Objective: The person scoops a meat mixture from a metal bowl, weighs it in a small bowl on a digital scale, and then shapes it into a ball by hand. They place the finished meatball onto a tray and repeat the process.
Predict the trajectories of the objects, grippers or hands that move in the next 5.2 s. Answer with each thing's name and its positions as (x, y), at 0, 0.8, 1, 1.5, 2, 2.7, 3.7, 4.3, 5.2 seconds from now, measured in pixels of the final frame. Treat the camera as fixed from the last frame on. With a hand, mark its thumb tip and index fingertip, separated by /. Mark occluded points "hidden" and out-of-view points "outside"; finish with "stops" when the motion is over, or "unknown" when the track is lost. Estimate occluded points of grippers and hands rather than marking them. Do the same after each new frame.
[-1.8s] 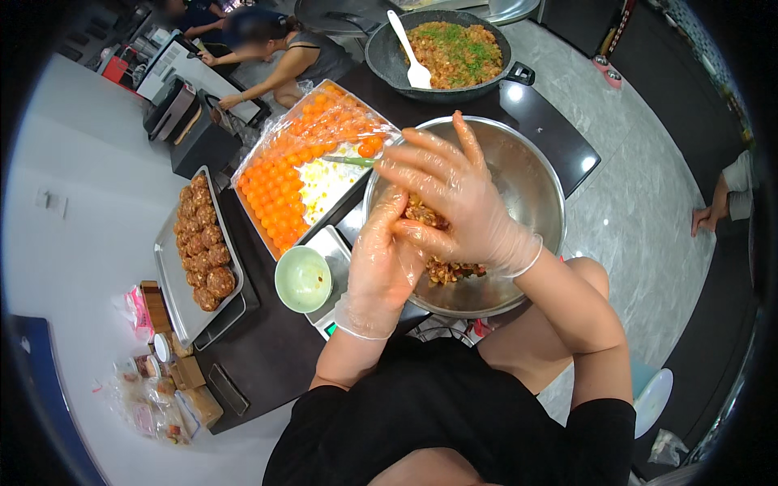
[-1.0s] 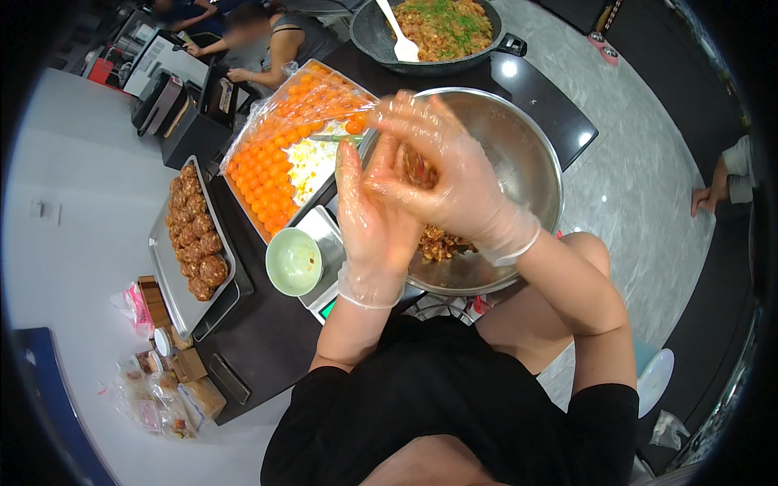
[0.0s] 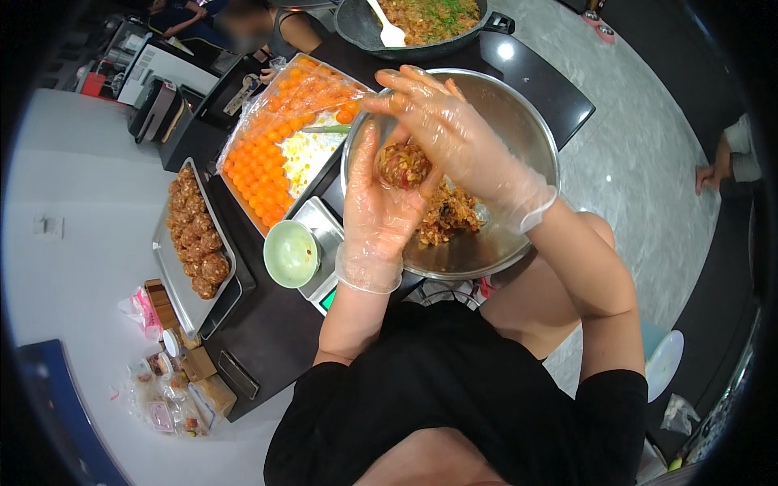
round meatball: (404, 164) (388, 164) (388, 163) (389, 162) (389, 165) (390, 168) (392, 170) hidden (382, 163)
left hand: (374, 137)/(398, 114) (351, 142)/(382, 119) (366, 148)/(392, 122) (357, 150)/(387, 125) (383, 133)/(419, 114) (367, 142)/(395, 128) (362, 146)/(387, 118) (359, 142)/(383, 110) (353, 137)/(375, 123)
right hand: (405, 116)/(376, 110) (397, 142)/(379, 97) (383, 159)/(361, 120) (385, 169)/(373, 150) (373, 175)/(360, 157) (404, 109)/(377, 102) (389, 144)/(363, 128) (383, 157)/(362, 124) (426, 98)/(419, 71)

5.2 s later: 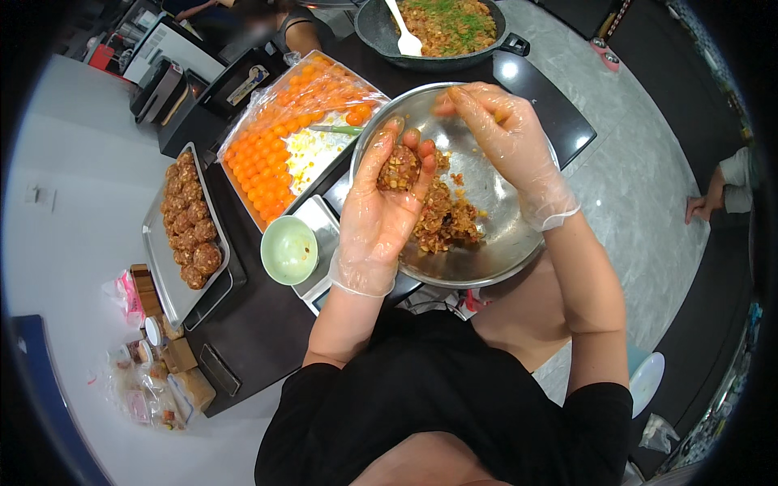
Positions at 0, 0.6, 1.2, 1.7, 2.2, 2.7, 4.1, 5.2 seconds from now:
round meatball: (397, 169) (425, 162) (416, 176) (373, 160) (147, 236) hidden hidden hidden
left hand: (372, 140)/(396, 129) (388, 144)/(421, 126) (390, 140)/(419, 127) (350, 136)/(380, 122) (149, 225)/(151, 223) (164, 190)/(159, 193) (398, 208)/(401, 191) (403, 205)/(404, 194)
right hand: (449, 111)/(443, 84) (415, 142)/(398, 116) (413, 125)/(396, 108) (406, 131)/(404, 117) (460, 137)/(460, 125) (500, 134)/(500, 127) (454, 223)/(460, 183) (477, 237)/(468, 212)

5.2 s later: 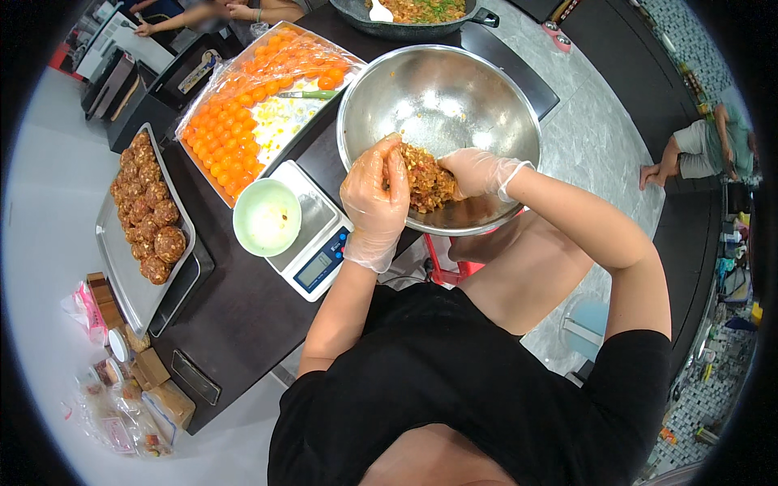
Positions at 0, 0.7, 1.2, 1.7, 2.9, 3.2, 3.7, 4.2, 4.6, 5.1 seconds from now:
portion of meat mixture: hidden (451, 123) (417, 128) (405, 133) (383, 158) (378, 166) (376, 165) (380, 154) (408, 157) (418, 152)
left hand: (395, 156)/(395, 144) (415, 138)/(410, 127) (397, 94)/(432, 102) (389, 98)/(412, 100) (376, 148)/(383, 126) (367, 154)/(383, 129) (365, 153)/(380, 127) (366, 141)/(381, 126) (376, 132)/(403, 121) (397, 123)/(415, 114)
right hand: (457, 195)/(445, 172) (453, 130)/(456, 133) (447, 131)/(426, 110) (456, 113)/(449, 107) (444, 185)/(443, 179) (427, 198)/(436, 197) (414, 218)/(432, 216) (426, 202)/(459, 216) (394, 118)/(429, 140) (430, 128)/(430, 128)

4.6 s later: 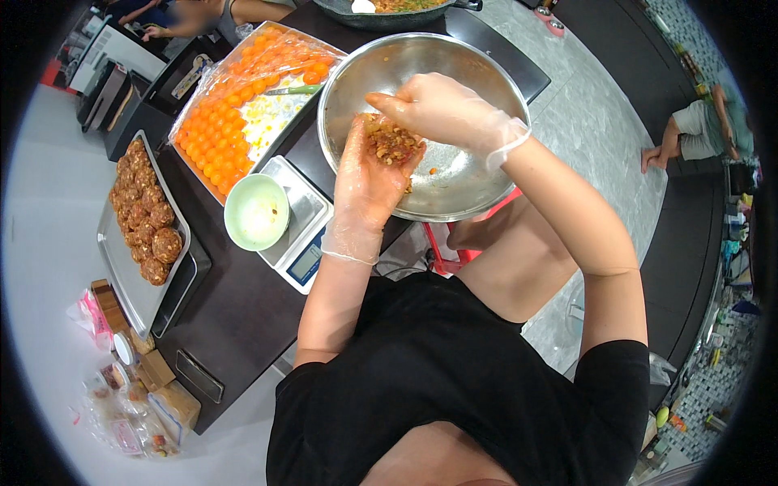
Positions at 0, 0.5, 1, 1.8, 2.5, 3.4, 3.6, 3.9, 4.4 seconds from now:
portion of meat mixture: (393, 143) (401, 138) (396, 134) (406, 135) (415, 136) (402, 138) (380, 111) (401, 109) (421, 131)
left hand: (358, 120)/(386, 108) (378, 110)/(398, 101) (387, 110)/(400, 99) (352, 100)/(398, 93) (404, 115)/(420, 96) (364, 75)/(373, 119) (341, 76)/(365, 99) (368, 81)/(409, 67) (426, 132)/(430, 123)
right hand: (374, 105)/(413, 125) (411, 112)/(412, 113) (402, 81)/(402, 88) (356, 124)/(388, 131) (424, 109)/(412, 104) (430, 106)/(435, 99) (421, 120)/(432, 111) (426, 116)/(427, 104) (449, 135)/(426, 113)

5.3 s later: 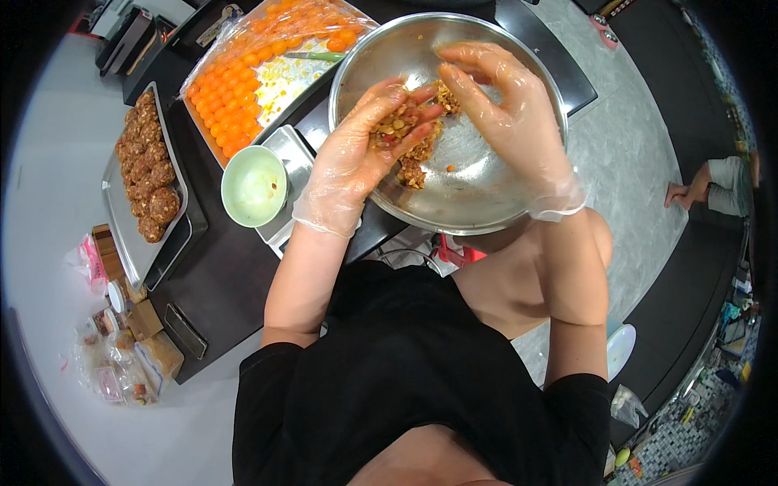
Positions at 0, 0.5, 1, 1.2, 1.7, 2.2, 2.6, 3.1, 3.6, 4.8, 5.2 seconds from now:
portion of meat mixture: (394, 125) (403, 124) (417, 152) (420, 131) (416, 132) (413, 133) (350, 133) (209, 196) (212, 199) (268, 180) (263, 184)
orange salted egg yolk: hidden hidden hidden hidden hidden hidden hidden hidden (266, 81) (373, 70) (260, 167)
left hand: (388, 92)/(405, 84) (387, 79)/(412, 71) (399, 93)/(422, 87) (392, 94)/(420, 90) (396, 93)/(425, 95) (407, 119)/(424, 106) (321, 121)/(348, 96) (181, 194)/(194, 164) (185, 198)/(197, 170) (261, 179)/(257, 156) (164, 198)/(173, 166)
right hand: (442, 90)/(443, 55) (406, 96)/(398, 58) (389, 77)/(412, 93) (408, 57)/(407, 80) (440, 37)/(427, 58) (472, 11)/(468, 34) (420, 20)/(435, 26) (280, 62)/(281, 54) (273, 83)/(270, 74) (382, 71)/(389, 61) (265, 169)/(266, 152)

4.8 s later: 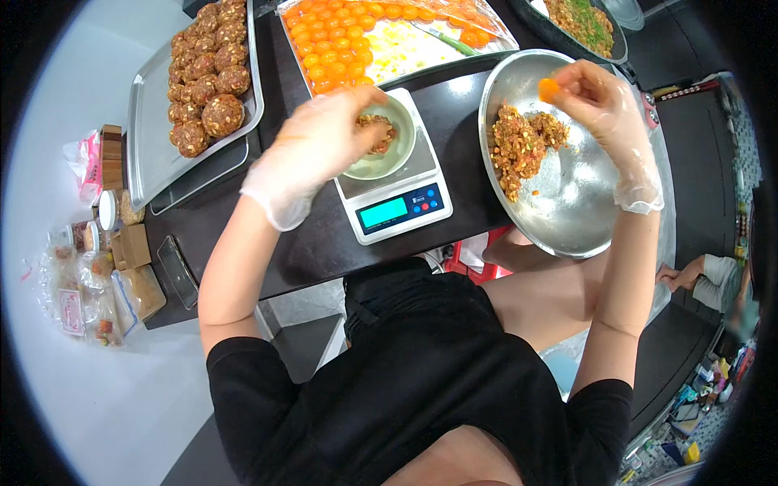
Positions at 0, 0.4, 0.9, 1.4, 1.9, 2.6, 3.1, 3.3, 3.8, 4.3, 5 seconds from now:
orange salted egg yolk: (550, 90) (383, 117) (364, 134) stops
left hand: (381, 129)/(379, 104) (259, 97)/(282, 67) (240, 122)/(267, 81) (231, 127)/(257, 84) (226, 128)/(253, 85) stops
right hand: (556, 95)/(557, 88) (393, 121)/(396, 104) (378, 124)/(382, 102) (574, 157)/(576, 146) (559, 141)/(565, 128) (547, 122)/(542, 112) (418, 119)/(415, 102) (398, 125)/(382, 105) (414, 104)/(411, 79) (375, 138)/(376, 111) (375, 154)/(373, 126)

